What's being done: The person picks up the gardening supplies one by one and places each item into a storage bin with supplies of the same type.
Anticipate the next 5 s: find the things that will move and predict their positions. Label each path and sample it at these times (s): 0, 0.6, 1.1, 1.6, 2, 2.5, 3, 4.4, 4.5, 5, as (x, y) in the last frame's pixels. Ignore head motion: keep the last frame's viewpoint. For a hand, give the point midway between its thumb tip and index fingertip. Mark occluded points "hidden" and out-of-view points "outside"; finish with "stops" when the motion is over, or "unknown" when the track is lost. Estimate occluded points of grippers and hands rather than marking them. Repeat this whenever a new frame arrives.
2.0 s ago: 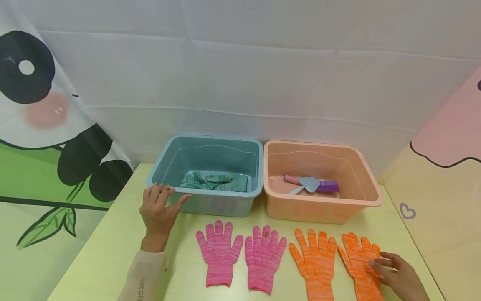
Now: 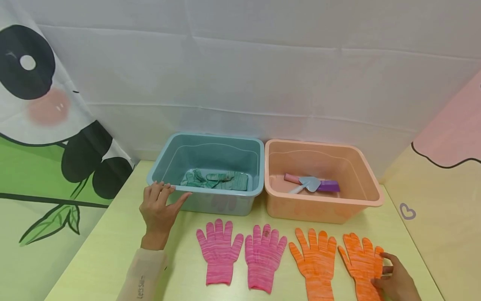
orange knit glove: hidden (361, 266) (364, 263) (363, 259) (358, 251) (346, 245) (337, 241) (295, 233) (291, 232) (275, 228)

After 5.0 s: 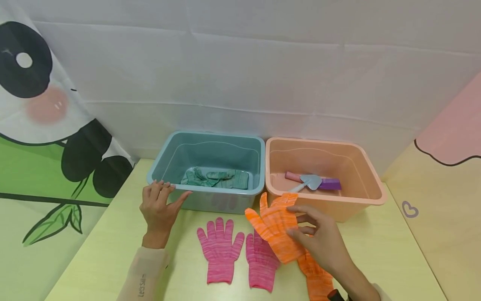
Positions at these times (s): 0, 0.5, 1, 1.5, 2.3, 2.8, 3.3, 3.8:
orange knit glove: (277, 227) (265, 222) (255, 206) (251, 186) (239, 171) (232, 165) (228, 159) (225, 155)
right hand: (279, 219) (269, 215) (261, 200) (256, 180) (240, 162) (232, 155) (226, 147) (221, 141)

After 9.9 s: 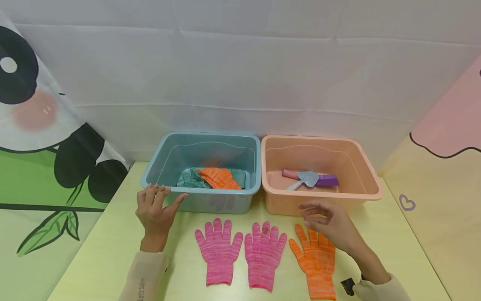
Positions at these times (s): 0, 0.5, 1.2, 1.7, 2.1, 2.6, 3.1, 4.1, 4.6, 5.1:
right hand: (294, 213) (299, 220) (304, 223) (308, 224) (315, 229) (321, 237) (328, 244) (323, 247) (320, 249) (318, 253)

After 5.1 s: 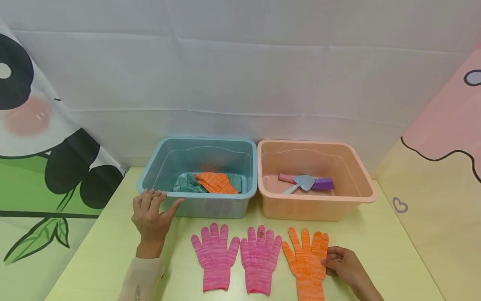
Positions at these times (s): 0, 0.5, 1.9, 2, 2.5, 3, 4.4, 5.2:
orange knit glove: (307, 263) (308, 264) (315, 245) (315, 244) (311, 239) (307, 236) (285, 210) (272, 191)
right hand: (315, 256) (315, 257) (316, 239) (316, 239) (312, 232) (307, 227) (288, 206) (277, 188)

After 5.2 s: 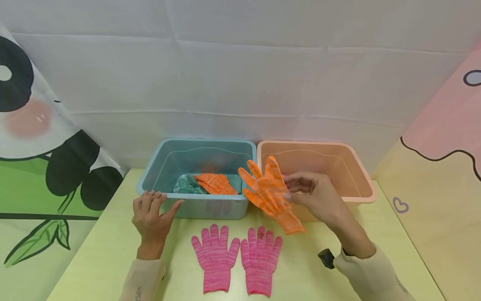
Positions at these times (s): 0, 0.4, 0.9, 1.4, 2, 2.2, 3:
orange knit glove: (271, 193) (265, 186) (259, 177) (253, 169) (243, 160) (238, 159) (226, 155)
right hand: (276, 189) (269, 182) (262, 173) (256, 164) (244, 154) (240, 153) (225, 148)

